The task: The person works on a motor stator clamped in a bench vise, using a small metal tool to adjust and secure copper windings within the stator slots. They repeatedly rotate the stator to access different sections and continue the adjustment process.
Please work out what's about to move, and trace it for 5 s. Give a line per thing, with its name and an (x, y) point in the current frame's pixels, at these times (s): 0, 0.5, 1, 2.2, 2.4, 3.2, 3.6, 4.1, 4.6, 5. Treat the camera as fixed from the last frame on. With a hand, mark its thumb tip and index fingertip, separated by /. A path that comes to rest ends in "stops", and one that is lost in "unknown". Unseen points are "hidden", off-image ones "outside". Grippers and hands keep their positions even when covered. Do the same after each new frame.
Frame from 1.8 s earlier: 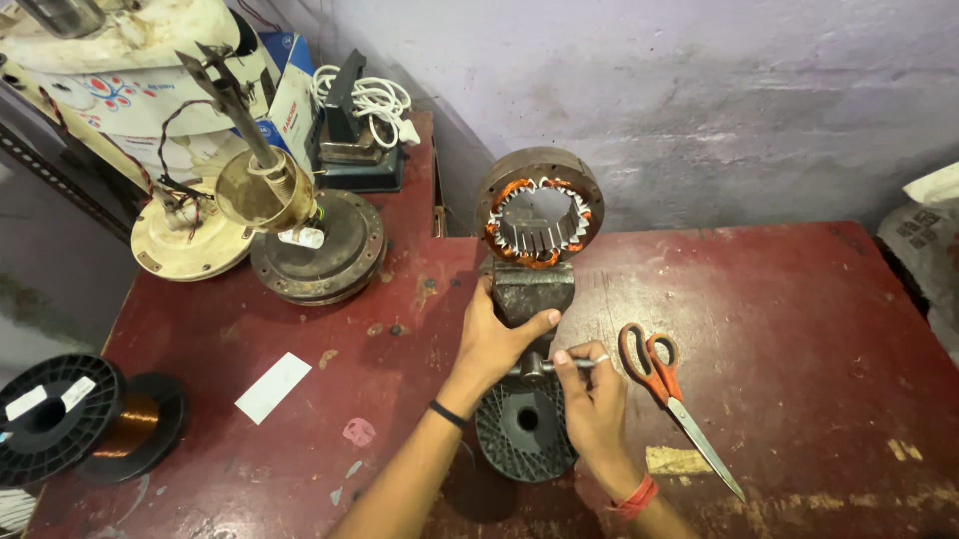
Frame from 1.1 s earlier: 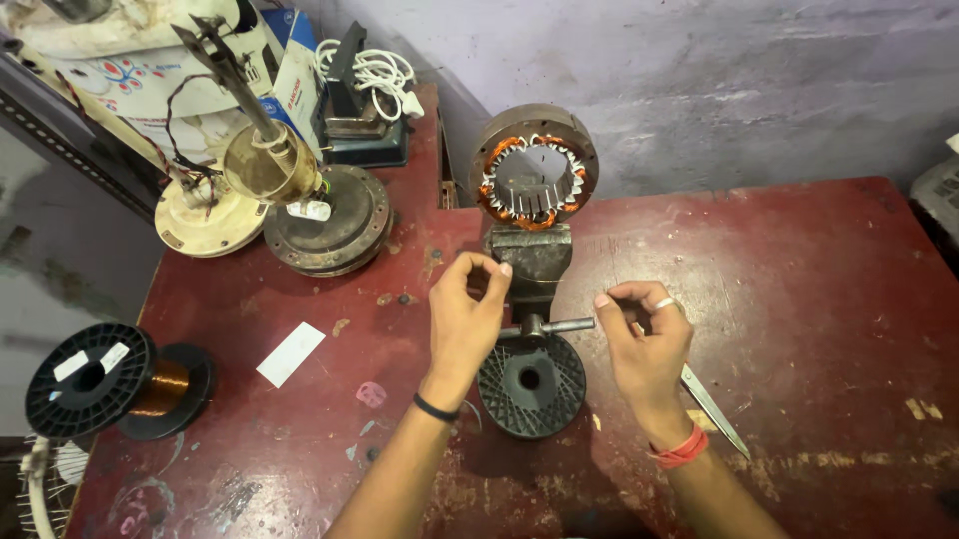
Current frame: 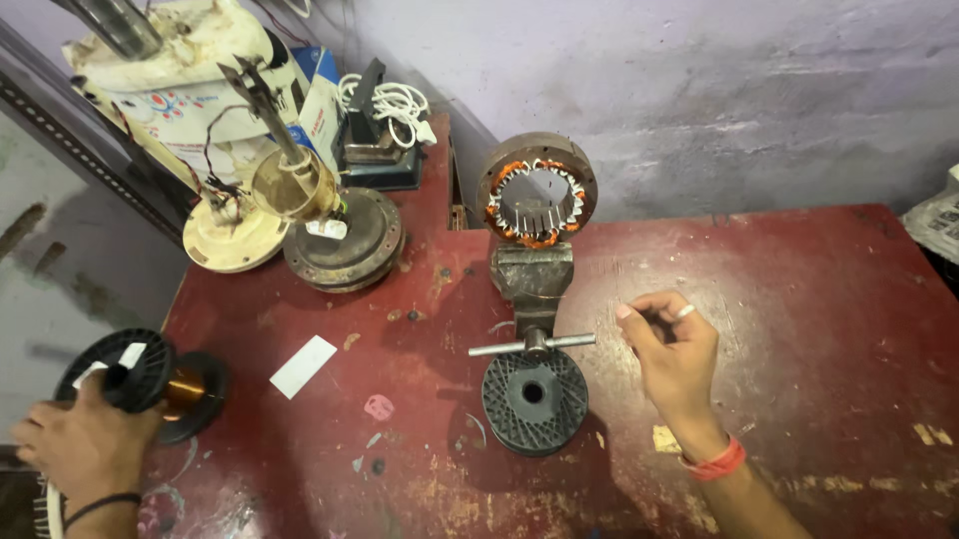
black spool of copper wire: (153, 386) (400, 336) (416, 291) (302, 410) stops
thin copper wire strand: hidden hidden hidden hidden hidden hidden (507, 375) (547, 295) (548, 269) (544, 292)
left hand: (159, 407)/(100, 390) (337, 309)/(334, 304) (391, 292)/(357, 296) (520, 340)/(529, 340) (403, 311)/(408, 317) (503, 370)/(506, 365) (494, 315)/(524, 318) (482, 310)/(515, 323) (508, 281)/(537, 280) (535, 280)/(556, 269)
right hand: (623, 315)/(629, 314) (604, 342)/(567, 284) (555, 430)/(536, 438) (594, 352)/(581, 339) (688, 315)/(675, 301) (575, 324)/(559, 354) (507, 432)/(533, 468) (612, 263)/(618, 250) (607, 251)/(607, 247) (559, 305)/(558, 297)

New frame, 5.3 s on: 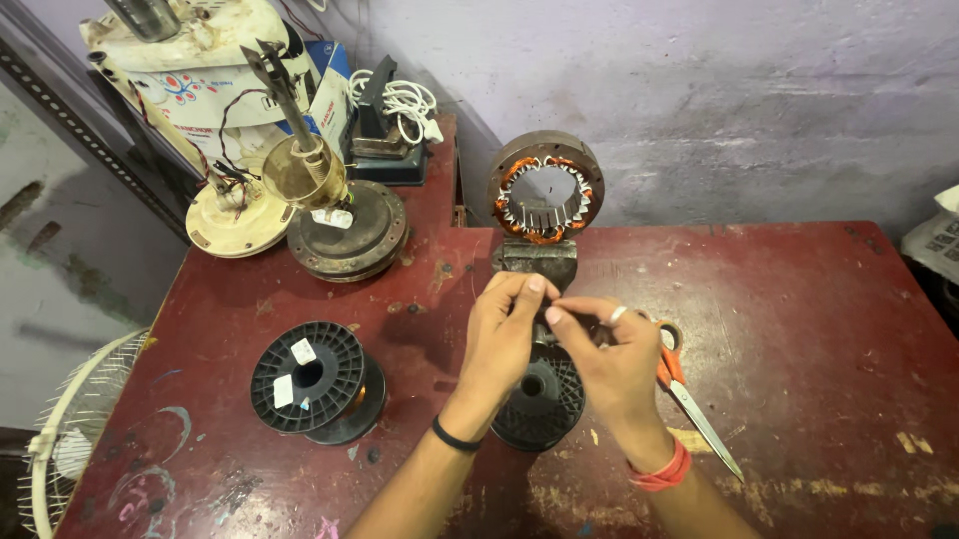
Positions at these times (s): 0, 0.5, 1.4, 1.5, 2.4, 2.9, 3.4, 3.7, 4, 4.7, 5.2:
left hand: (539, 279)/(552, 293) (542, 303)/(541, 308) (533, 297)/(554, 330) (534, 297)/(547, 335) (529, 290)/(538, 330) (527, 293)/(523, 334) (547, 311)/(546, 347) (549, 319)/(544, 353) (532, 289)/(543, 312) (545, 301)/(541, 305) (546, 301)/(549, 297)
right hand: (556, 312)/(558, 300) (551, 301)/(545, 291) (545, 298)/(537, 295) (548, 301)/(538, 298) (553, 287)/(547, 291) (606, 242)/(597, 242) (560, 279)/(546, 279) (558, 279)/(544, 282) (561, 276)/(553, 280) (572, 294)/(559, 276) (563, 300)/(571, 288)

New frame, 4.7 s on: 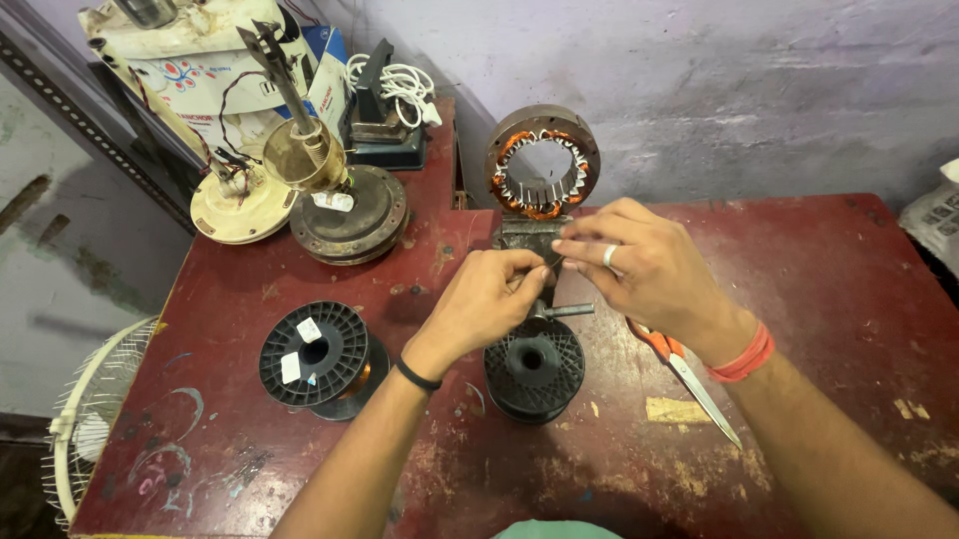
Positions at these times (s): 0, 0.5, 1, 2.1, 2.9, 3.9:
right hand: (572, 264)/(559, 247) (563, 271)/(571, 258) (560, 283)/(568, 271) (590, 267)/(599, 265) (565, 287)/(568, 276) (611, 252)/(609, 258)

